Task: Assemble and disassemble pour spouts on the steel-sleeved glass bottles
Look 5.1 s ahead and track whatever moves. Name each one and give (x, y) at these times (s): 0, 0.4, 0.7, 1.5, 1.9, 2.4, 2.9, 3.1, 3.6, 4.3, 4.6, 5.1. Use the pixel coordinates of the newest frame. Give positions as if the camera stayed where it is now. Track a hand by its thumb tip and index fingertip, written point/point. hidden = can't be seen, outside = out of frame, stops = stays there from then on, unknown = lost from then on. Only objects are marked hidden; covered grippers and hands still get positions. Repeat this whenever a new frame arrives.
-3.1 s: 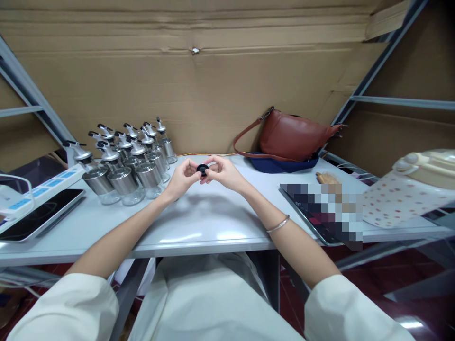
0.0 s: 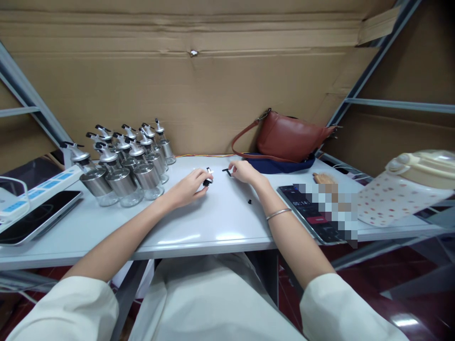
black spout lever cap: (228, 171) (222, 174) (215, 179) (213, 171) (214, 172) (213, 173) (209, 166) stops
left hand: (207, 188)/(214, 183) (201, 187)/(211, 183) (202, 186)/(211, 180) (207, 185)/(209, 161) (207, 186)/(212, 164) (206, 186)/(214, 166) (207, 181)/(208, 160) stops
right hand: (234, 175)/(229, 171) (226, 176)/(223, 176) (222, 183)/(219, 182) (213, 170)/(211, 166) (212, 171)/(211, 169) (209, 169)/(213, 169) (213, 170)/(210, 172) (215, 172)/(208, 168) (212, 174)/(205, 171) (211, 169)/(206, 170) (211, 169)/(205, 172) (211, 170)/(206, 173)

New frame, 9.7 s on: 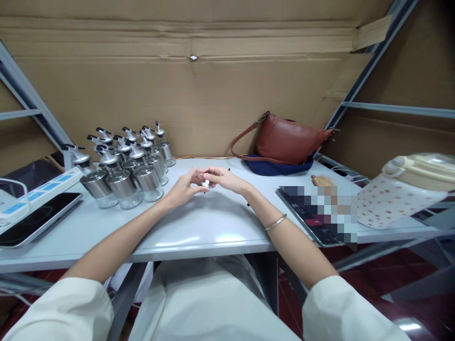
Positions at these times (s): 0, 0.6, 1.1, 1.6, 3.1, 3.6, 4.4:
black ribbed spout stopper: (203, 184) (203, 180) (197, 175) (193, 174) (201, 182) (193, 172) (198, 175)
steel pour spout nozzle: (207, 182) (209, 177) (202, 175) (199, 174) (210, 181) (199, 173) (204, 174)
black spout lever cap: (213, 170) (216, 169) (212, 171) (208, 175) (213, 179) (209, 171) (213, 173)
left hand: (211, 189)/(209, 174) (209, 183)/(206, 170) (197, 171)/(196, 178) (193, 163)/(190, 181) (203, 190)/(201, 181) (191, 164)/(188, 179) (203, 167)/(201, 177)
right hand: (202, 177)/(201, 180) (200, 171)/(218, 183) (199, 170)/(206, 184) (195, 176)/(202, 186) (202, 172)/(217, 183) (195, 173)/(204, 184) (202, 169)/(213, 178)

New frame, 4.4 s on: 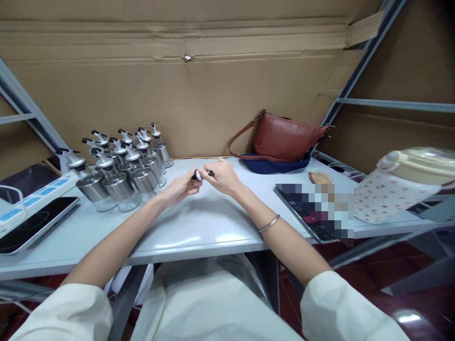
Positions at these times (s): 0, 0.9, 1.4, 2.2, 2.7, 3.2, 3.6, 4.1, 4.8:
black ribbed spout stopper: (196, 175) (199, 174) (197, 175) (202, 178) (192, 175) (191, 178) (197, 177) (205, 182) (193, 171)
steel pour spout nozzle: (201, 174) (213, 167) (205, 173) (209, 178) (199, 174) (197, 177) (204, 177) (211, 181) (200, 172)
black spout lever cap: (210, 173) (223, 161) (216, 173) (212, 172) (209, 172) (208, 176) (213, 170) (210, 172) (207, 175)
left hand: (200, 167)/(198, 177) (198, 176)/(199, 176) (198, 170)/(195, 183) (200, 183)/(202, 178) (192, 172)/(191, 185) (189, 169)/(188, 185) (198, 179)/(198, 178) (202, 186)/(204, 181) (192, 170)/(191, 177)
right hand: (199, 170)/(210, 179) (212, 163)/(220, 169) (204, 167)/(213, 177) (202, 175)/(214, 182) (196, 169)/(203, 178) (195, 172)/(202, 181) (201, 171)/(211, 182) (201, 174)/(216, 181) (199, 167)/(203, 180)

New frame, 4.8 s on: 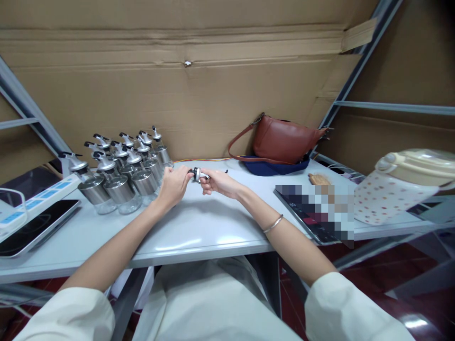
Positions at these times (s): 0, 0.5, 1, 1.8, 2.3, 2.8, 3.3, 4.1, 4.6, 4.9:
left hand: (193, 172)/(192, 179) (191, 165)/(184, 183) (191, 164)/(190, 177) (198, 179)/(199, 174) (194, 175)/(194, 169) (196, 179)/(194, 174) (195, 179)/(194, 176) (192, 176)/(190, 185) (190, 169)/(185, 182) (190, 168)/(184, 182)
right hand: (200, 170)/(204, 182) (197, 179)/(199, 181) (198, 177)/(200, 178) (203, 168)/(207, 180) (204, 166)/(204, 174) (204, 168)/(206, 177) (206, 168)/(209, 176) (200, 168)/(206, 181) (196, 176)/(198, 180) (195, 176)/(196, 178)

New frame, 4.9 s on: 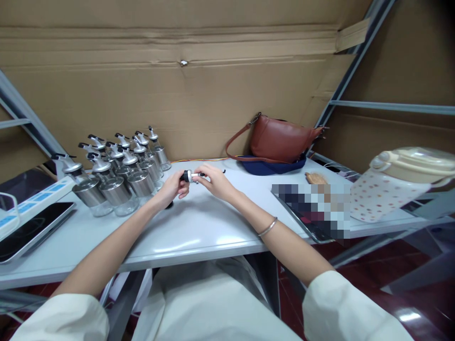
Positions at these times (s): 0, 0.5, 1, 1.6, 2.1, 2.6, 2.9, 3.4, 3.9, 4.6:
black ribbed spout stopper: (185, 176) (185, 177) (194, 177) (193, 176) (187, 175) (189, 175) stops
black spout lever cap: (203, 175) (205, 171) (207, 166) (207, 169) (203, 175) (206, 174) (208, 169) (207, 170) stops
left hand: (187, 169)/(181, 183) (188, 171)/(179, 187) (198, 181)/(197, 181) (193, 176)/(193, 181) (188, 165)/(185, 181) (189, 169)/(187, 183) (195, 178)/(195, 182) (194, 181)/(193, 180) (192, 175)/(188, 185) (192, 172)/(189, 187)
right hand: (192, 177)/(193, 179) (192, 179)/(194, 179) (199, 166)/(208, 182) (198, 168)/(202, 182) (194, 178)/(198, 182) (194, 175)/(204, 185) (197, 170)/(207, 184) (198, 168)/(207, 183) (193, 170)/(201, 185) (192, 176)/(204, 191)

